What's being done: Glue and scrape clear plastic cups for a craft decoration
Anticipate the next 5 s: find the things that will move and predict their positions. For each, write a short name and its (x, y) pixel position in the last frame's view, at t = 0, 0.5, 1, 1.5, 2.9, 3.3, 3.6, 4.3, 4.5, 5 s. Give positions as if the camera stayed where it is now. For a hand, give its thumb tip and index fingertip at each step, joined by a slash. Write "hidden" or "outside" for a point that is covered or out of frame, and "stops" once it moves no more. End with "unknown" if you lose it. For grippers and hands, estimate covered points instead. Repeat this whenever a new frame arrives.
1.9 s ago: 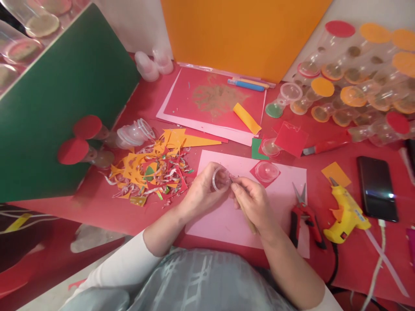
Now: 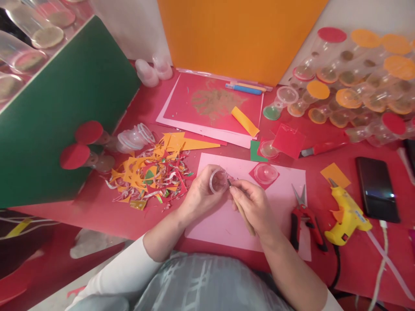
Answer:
right hand: (230, 188)/(228, 193) (232, 186)/(231, 197) (233, 189)/(228, 190) (230, 188)/(228, 194) (231, 188)/(227, 187) stops

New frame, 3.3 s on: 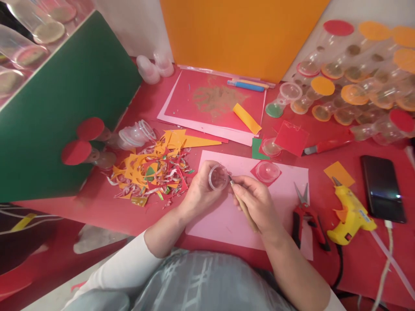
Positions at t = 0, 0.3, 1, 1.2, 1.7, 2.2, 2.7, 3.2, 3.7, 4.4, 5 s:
clear plastic hourglass-shaped cup: (218, 177) (222, 182) (217, 174) (216, 172) (217, 175) (216, 176) (219, 180) (216, 180) (211, 195) stops
wooden-handled craft knife: (243, 205) (244, 203) (245, 204) (245, 204) (245, 205) (245, 200) (246, 192) (252, 196) (240, 196) (233, 209) (233, 208)
left hand: (228, 183)/(220, 173) (231, 186)/(225, 177) (231, 181)/(222, 168) (231, 179)/(221, 167) (228, 180)/(221, 169) (227, 184)/(221, 172) (229, 191)/(230, 176) (220, 189)/(222, 169) (209, 200)/(211, 182) (209, 199)/(208, 186) (210, 196)/(206, 180)
right hand: (231, 185)/(229, 186) (232, 182)/(230, 184) (233, 186)/(233, 182) (232, 186)/(232, 185) (232, 187)/(231, 185) (234, 182)/(235, 179) (233, 185)/(234, 181) (243, 180)/(244, 175) (234, 193)/(236, 189) (232, 207)/(225, 207) (231, 205)/(225, 207)

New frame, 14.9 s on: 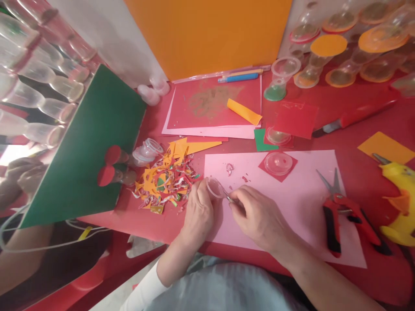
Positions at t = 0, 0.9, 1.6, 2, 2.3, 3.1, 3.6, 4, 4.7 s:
clear plastic hourglass-shaped cup: (215, 188) (214, 187) (215, 188) (215, 189) (215, 189) (215, 198) (218, 203) (216, 201) (220, 203)
wooden-handled craft knife: (235, 202) (232, 199) (236, 202) (235, 202) (235, 200) (245, 198) (244, 203) stops
left hand: (213, 193)/(210, 179) (214, 192)/(210, 180) (214, 193)/(209, 179) (213, 194)/(211, 180) (214, 194)/(210, 180) (219, 203)/(211, 185) (223, 209)/(217, 191) (220, 203)/(215, 184) (223, 207)/(220, 189)
right hand: (237, 202)/(232, 206) (231, 198)/(229, 201) (236, 202)/(231, 204) (234, 200)/(231, 205) (235, 199)/(230, 201) (225, 199)/(237, 204) (227, 203)/(240, 214) (230, 205)/(245, 212) (235, 205)/(246, 211)

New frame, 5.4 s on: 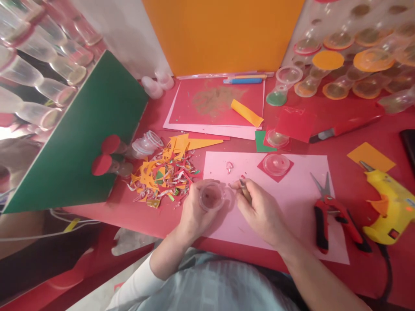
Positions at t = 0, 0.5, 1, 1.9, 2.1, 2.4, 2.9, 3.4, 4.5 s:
clear plastic hourglass-shaped cup: (213, 195) (206, 190) (209, 192) (218, 200) (220, 201) (217, 198) (223, 206) stops
wooden-handled craft knife: (246, 194) (236, 203) (233, 204) (236, 202) (238, 203) (239, 203) (236, 201) (238, 200) (233, 198)
left hand: (221, 197)/(212, 184) (214, 191)/(209, 182) (215, 192)/(209, 184) (221, 198)/(217, 184) (222, 199)/(219, 185) (219, 196)/(217, 181) (221, 203)/(222, 188) (223, 203)/(222, 189) (220, 205)/(228, 190)
right hand: (238, 192)/(234, 193) (228, 200)/(227, 210) (225, 203)/(226, 213) (220, 199)/(237, 207) (224, 198)/(238, 207) (225, 199)/(237, 208) (226, 198)/(241, 210) (227, 198)/(241, 209) (226, 197)/(235, 207)

